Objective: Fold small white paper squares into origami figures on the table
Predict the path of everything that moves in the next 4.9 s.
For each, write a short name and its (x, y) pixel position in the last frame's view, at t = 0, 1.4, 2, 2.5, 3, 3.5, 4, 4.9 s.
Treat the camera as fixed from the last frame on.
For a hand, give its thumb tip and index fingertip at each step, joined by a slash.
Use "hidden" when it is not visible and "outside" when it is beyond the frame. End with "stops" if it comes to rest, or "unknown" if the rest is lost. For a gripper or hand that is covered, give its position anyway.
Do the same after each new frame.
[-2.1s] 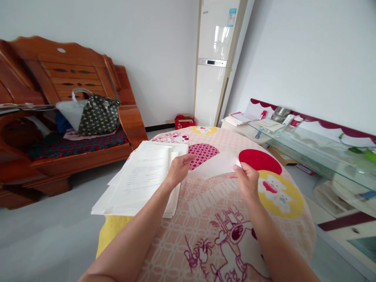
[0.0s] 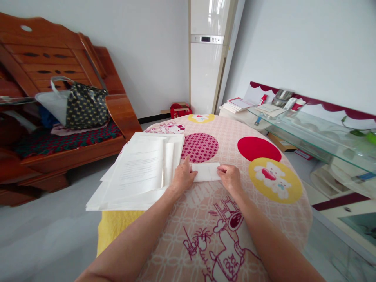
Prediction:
left hand: (194, 171)/(189, 156) (194, 170)/(189, 156) (195, 172)/(205, 166) (206, 177)/(209, 170) (206, 178)/(209, 170) (206, 178)/(210, 170) (206, 178)/(210, 170) (202, 180)/(207, 169)
right hand: (218, 171)/(214, 169) (218, 170)/(214, 170) (218, 170)/(215, 171) (220, 170)/(218, 171) (219, 167)/(215, 169) (211, 178)/(210, 179) (224, 179)/(221, 180) (214, 176)/(210, 175)

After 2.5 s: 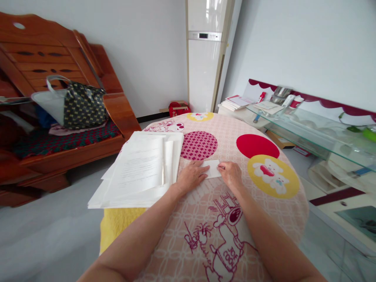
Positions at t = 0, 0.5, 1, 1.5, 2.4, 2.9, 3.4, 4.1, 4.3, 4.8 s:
left hand: (205, 174)/(209, 167) (206, 175)/(209, 167) (206, 175)/(210, 168) (206, 175)/(209, 167) (202, 177)/(206, 166) (193, 179)/(203, 170) (199, 178)/(202, 168) (200, 180)/(202, 167) (201, 180)/(203, 167) (195, 172)/(202, 166)
right hand: (219, 168)/(217, 168) (218, 165)/(215, 166) (210, 175)/(209, 177) (223, 176)/(220, 177) (214, 174)/(209, 172) (210, 175)/(209, 172) (216, 176)/(214, 171) (206, 180)/(205, 180) (205, 179)/(205, 181) (213, 174)/(208, 176)

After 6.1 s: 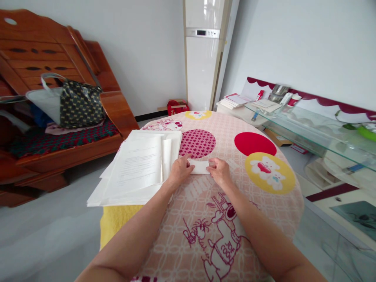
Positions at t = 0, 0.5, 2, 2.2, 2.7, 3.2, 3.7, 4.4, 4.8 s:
left hand: (191, 165)/(192, 156) (191, 166)/(189, 156) (195, 168)/(200, 165) (197, 170)/(200, 164) (197, 171)/(200, 165) (196, 172)/(200, 164) (197, 173)/(200, 164) (193, 168)/(199, 160) (196, 173)/(200, 160)
right hand: (208, 168)/(206, 162) (207, 169)/(205, 167) (208, 168)/(206, 167) (209, 167)/(206, 165) (203, 172)/(199, 173) (212, 172)/(209, 173) (206, 172)/(205, 171) (208, 173)/(205, 169) (207, 171)/(206, 166)

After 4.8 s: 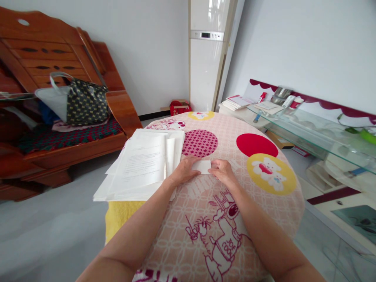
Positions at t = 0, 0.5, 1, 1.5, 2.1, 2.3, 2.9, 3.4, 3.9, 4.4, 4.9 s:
small white paper sheet: (202, 167) (204, 165) (206, 157) (209, 164) (207, 165) (206, 164) (205, 166) stops
left hand: (199, 172)/(202, 160) (198, 169)/(203, 161) (200, 163)/(201, 165) (198, 169)/(204, 172) (195, 171)/(202, 174) (196, 171)/(202, 173) (193, 170)/(200, 171) (196, 171)/(197, 174) (196, 167)/(195, 169) stops
right hand: (209, 170)/(207, 165) (211, 169)/(210, 170) (212, 167)/(211, 169) (208, 175)/(209, 178) (217, 166)/(214, 164) (211, 171)/(207, 168) (204, 177)/(204, 182) (212, 178)/(205, 182) (212, 179)/(208, 186) (212, 180)/(210, 188) (212, 180)/(211, 188)

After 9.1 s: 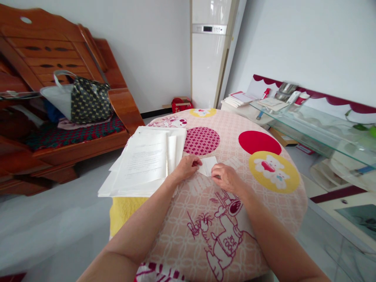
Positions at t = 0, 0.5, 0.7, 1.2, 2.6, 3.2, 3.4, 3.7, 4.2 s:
left hand: (195, 168)/(201, 166) (195, 168)/(201, 166) (196, 168)/(201, 166) (204, 171)/(206, 170) (201, 179)/(207, 181) (200, 178)/(206, 180) (200, 177)/(206, 179) (202, 178)/(209, 177) (202, 179)/(209, 178)
right hand: (214, 177)/(213, 182) (212, 174)/(206, 176) (220, 170)/(213, 172) (221, 174)/(216, 177) (210, 164)/(209, 168) stops

